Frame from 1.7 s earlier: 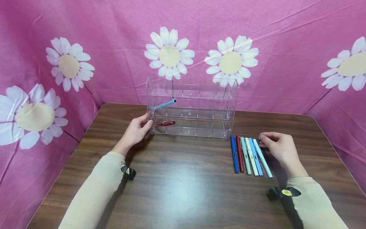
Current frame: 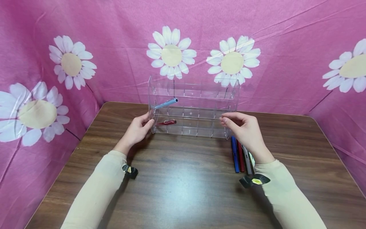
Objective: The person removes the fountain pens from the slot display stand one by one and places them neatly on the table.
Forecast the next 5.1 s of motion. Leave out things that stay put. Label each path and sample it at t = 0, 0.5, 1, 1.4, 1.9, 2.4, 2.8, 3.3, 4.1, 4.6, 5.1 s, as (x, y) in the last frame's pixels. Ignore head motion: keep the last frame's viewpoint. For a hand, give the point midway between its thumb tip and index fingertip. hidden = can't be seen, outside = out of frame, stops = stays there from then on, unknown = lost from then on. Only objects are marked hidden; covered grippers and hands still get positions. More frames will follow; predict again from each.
dark red fountain pen: (165, 123) (165, 123) (165, 123) (165, 123) (165, 123) (165, 123) (166, 122) (172, 119) (192, 120) (206, 125) (219, 130)
right hand: (227, 118) (211, 119) (197, 121) (188, 123) (180, 121) (175, 121) (176, 119) (186, 114) (208, 107) (220, 107) (234, 110)

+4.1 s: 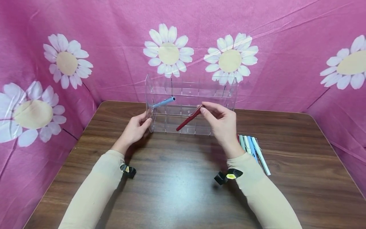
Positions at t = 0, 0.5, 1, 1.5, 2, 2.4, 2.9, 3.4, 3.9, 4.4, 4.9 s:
dark red fountain pen: (190, 118) (203, 124) (217, 128) (237, 132) (251, 138) (263, 144) (271, 149) (268, 154) (266, 155) (266, 156) (262, 153)
right hand: (205, 105) (217, 106) (231, 108) (250, 110) (260, 115) (268, 121) (272, 128) (270, 135) (268, 137) (270, 138) (272, 135)

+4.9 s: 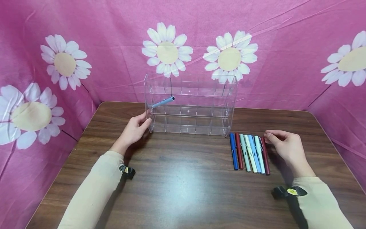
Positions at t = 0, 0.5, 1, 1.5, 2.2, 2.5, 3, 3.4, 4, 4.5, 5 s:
right hand: (272, 133) (260, 122) (246, 113) (228, 109) (211, 107) (203, 105) (191, 103) (184, 101) (176, 98) (173, 97) (178, 94)

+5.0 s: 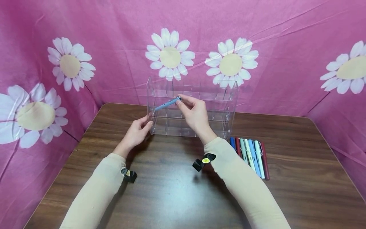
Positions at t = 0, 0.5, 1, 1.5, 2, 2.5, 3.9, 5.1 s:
light blue fountain pen: (168, 104) (173, 102) (187, 101) (201, 110) (214, 119) (231, 127) (264, 149) (271, 162)
right hand: (180, 97) (187, 95) (204, 90) (216, 94) (228, 101) (244, 107) (275, 128) (276, 145)

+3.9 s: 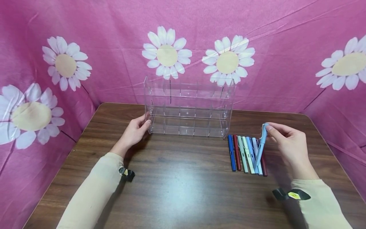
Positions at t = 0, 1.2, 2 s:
light blue fountain pen: (261, 146) (268, 159) (268, 161)
right hand: (272, 125) (273, 142) (276, 148)

